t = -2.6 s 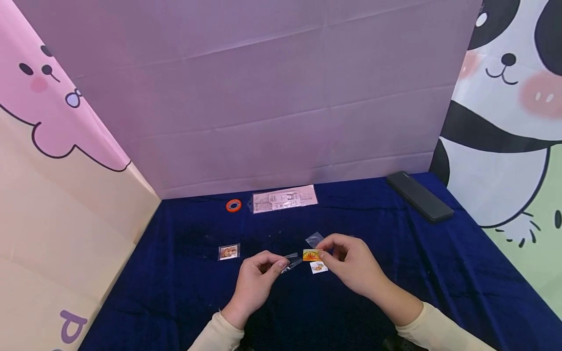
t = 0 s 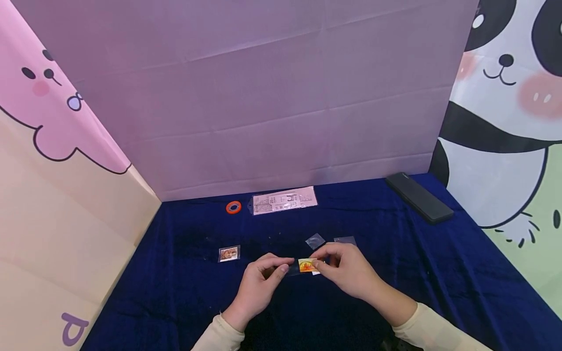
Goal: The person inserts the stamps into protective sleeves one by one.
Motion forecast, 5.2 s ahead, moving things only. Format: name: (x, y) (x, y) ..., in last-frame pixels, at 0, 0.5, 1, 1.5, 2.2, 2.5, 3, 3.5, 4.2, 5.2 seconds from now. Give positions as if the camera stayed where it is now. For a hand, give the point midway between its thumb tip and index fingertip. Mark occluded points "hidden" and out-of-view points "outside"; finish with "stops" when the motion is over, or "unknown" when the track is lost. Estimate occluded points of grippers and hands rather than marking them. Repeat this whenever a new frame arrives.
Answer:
yellow-orange stamp: (307, 265) (305, 269) (305, 269) (304, 269) (302, 272) (301, 274) (300, 274) (299, 275) (297, 272) (271, 244)
clear plastic sleeve: (295, 267) (296, 271) (297, 272) (296, 270) (298, 272) (299, 274) (300, 275) (301, 276) (300, 273) (273, 244)
left hand: (301, 260) (300, 264) (300, 263) (298, 262) (300, 263) (301, 264) (301, 265) (302, 267) (300, 264) (277, 239)
right hand: (321, 259) (319, 261) (319, 262) (319, 260) (319, 263) (319, 265) (318, 267) (319, 268) (319, 266) (334, 257)

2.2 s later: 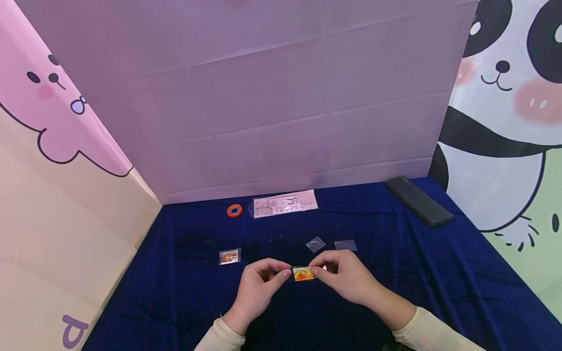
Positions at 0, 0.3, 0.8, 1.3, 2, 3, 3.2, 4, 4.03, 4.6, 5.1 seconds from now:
yellow-orange stamp: (303, 274) (302, 276) (301, 277) (301, 278) (299, 275) (272, 247) (271, 245) (270, 246) (270, 247) (269, 252) (269, 252)
clear plastic sleeve: (299, 274) (301, 276) (301, 277) (303, 278) (302, 275) (274, 247) (273, 245) (272, 246) (272, 246) (272, 252) (271, 251)
left hand: (300, 266) (301, 267) (302, 267) (303, 269) (300, 267) (278, 241) (276, 239) (275, 240) (275, 241) (274, 246) (272, 245)
right hand: (320, 266) (320, 268) (319, 270) (319, 271) (319, 269) (334, 260) (335, 262) (334, 265) stops

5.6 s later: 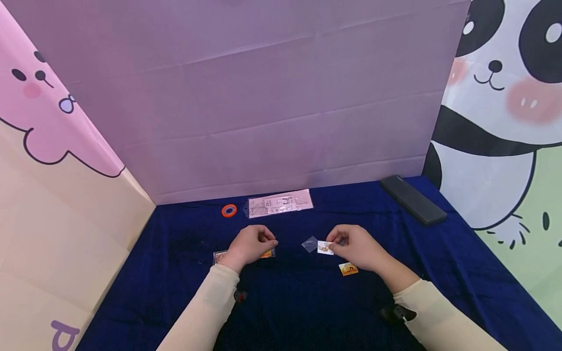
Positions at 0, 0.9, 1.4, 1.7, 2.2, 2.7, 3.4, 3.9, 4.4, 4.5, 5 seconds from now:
white picture stamp: (326, 248) (344, 221) (344, 220) (338, 220) (323, 210) (306, 201) (312, 203) (312, 201) (307, 205) stops
clear plastic sleeve: (310, 244) (311, 243) (311, 234) (303, 219) (290, 212) (280, 204) (277, 208) (281, 206) (284, 209) stops
left hand: (286, 240) (320, 242) (320, 232) (312, 219) (298, 208) (285, 202) (283, 206) (289, 206) stops
right hand: (338, 242) (357, 216) (357, 215) (350, 214) (336, 205) (322, 197) (329, 199) (329, 198) (325, 201) stops

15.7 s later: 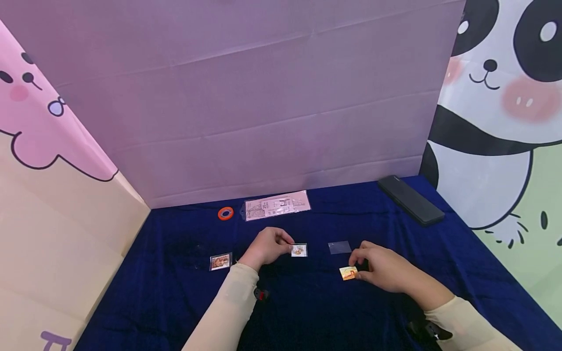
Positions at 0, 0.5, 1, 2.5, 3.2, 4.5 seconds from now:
yellow-orange stamp: (349, 273) (351, 269) (359, 248) (376, 231) (376, 232) (368, 230)
clear plastic sleeve: (339, 248) (339, 248) (339, 248) (339, 248) (339, 247) (322, 237)
left hand: (303, 244) (303, 246) (306, 241) (342, 237) (344, 243) (327, 230)
right hand: (360, 268) (363, 264) (369, 246) (388, 228) (387, 228) (377, 225)

